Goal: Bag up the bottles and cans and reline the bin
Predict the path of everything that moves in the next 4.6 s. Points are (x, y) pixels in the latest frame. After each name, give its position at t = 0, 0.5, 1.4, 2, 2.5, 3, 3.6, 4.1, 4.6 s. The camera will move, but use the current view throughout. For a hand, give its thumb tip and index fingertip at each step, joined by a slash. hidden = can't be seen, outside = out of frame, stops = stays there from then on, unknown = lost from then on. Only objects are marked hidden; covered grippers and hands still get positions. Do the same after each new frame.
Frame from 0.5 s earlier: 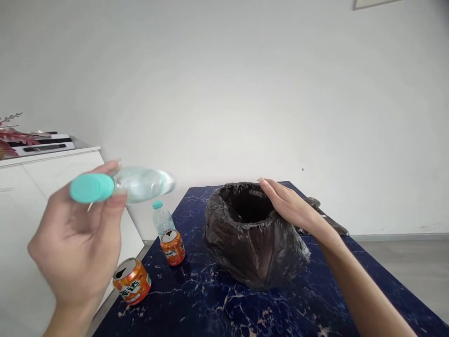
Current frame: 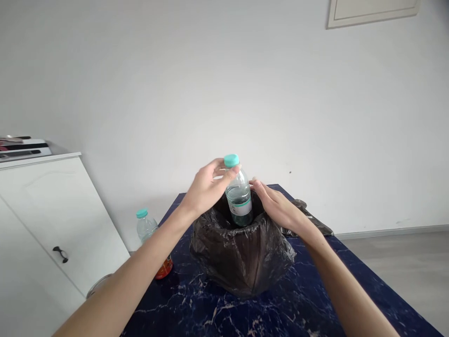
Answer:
clear plastic bottle with teal cap: (238, 193) (232, 210) (238, 215) (238, 215) (238, 215) (238, 215) hidden hidden hidden
clear plastic bottle with teal cap: (147, 229) (147, 229) (147, 229) (147, 229) (152, 203) (238, 191) (242, 211) (244, 214) (244, 214)
left hand: (241, 169)/(241, 166) (243, 195)/(242, 189) (210, 191)/(213, 194) (166, 200)/(158, 194) (146, 189)/(147, 180) (241, 167)/(240, 156) (256, 199)/(258, 193) (245, 199)/(245, 199) (171, 246)/(162, 232)
right hand: (254, 181)/(242, 188) (252, 188)/(241, 189) (247, 188)/(240, 193) (245, 191)/(239, 195) (244, 191)/(238, 194) (249, 195)/(240, 183) (253, 181)/(239, 186) (247, 190)/(241, 188) (245, 194)/(242, 187)

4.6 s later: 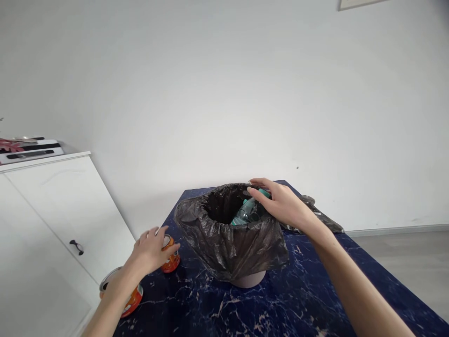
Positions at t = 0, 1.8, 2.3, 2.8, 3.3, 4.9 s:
orange soda can: (169, 256) (228, 211) (228, 211) (228, 211) hidden hidden
orange soda can: (125, 295) (125, 295) (118, 266) (114, 249) (233, 193) (225, 206)
black trash bag: (234, 239) (234, 239) (234, 239) (234, 239) (234, 239) (227, 219)
left hand: (177, 241)/(168, 227) (149, 225)/(141, 213) unknown
right hand: (250, 189)/(247, 182) (252, 187)/(247, 179) (245, 192)/(244, 183) (245, 192)/(243, 184) (250, 188)/(247, 179) (260, 187)/(255, 195)

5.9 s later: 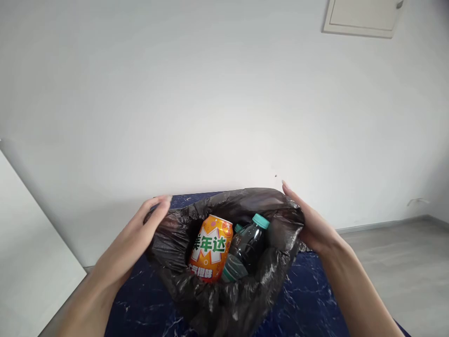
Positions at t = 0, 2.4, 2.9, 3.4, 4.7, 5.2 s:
black trash bag: (226, 262) (232, 262) (234, 239) (229, 240) (211, 253) (220, 258)
left hand: (166, 205)/(169, 198) (159, 232)/(159, 246) (146, 198)/(141, 227) (178, 267)/(196, 198) (164, 217)/(175, 254) (210, 220)/(216, 242)
right hand: (282, 184)/(259, 194) (304, 196)/(300, 213) (317, 186)/(327, 208) (309, 253)/(263, 191) (194, 194)/(197, 214) unknown

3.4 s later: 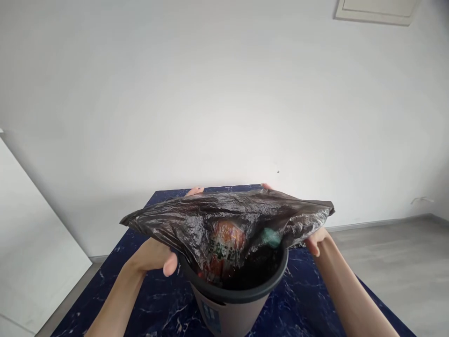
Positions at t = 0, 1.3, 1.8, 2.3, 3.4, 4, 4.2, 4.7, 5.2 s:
black trash bag: (232, 236) (202, 257) (209, 269) (239, 262) (254, 268) (242, 274) (236, 272) (238, 263) (223, 256)
left hand: (181, 263)/(199, 193) (167, 214)/(179, 251) (217, 219)/(222, 241) (272, 256)/(247, 178) (230, 242)/(236, 266) (234, 222)/(243, 248) (227, 222)/(230, 242) (201, 209)/(201, 220) (180, 213)/(195, 216)
right hand: (314, 251)/(267, 188) (198, 190)/(201, 210) unknown

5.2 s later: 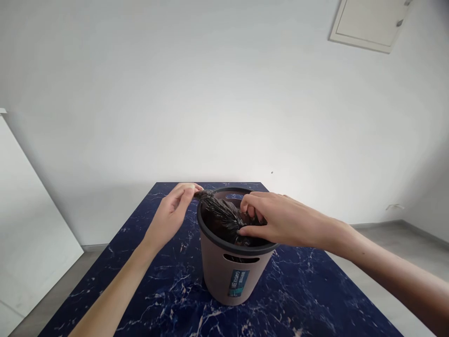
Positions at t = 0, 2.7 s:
black trash bag: (228, 221) (324, 275)
left hand: (197, 187)/(204, 193) (189, 240)/(189, 249)
right hand: (239, 229)/(247, 217) (357, 249)/(357, 250)

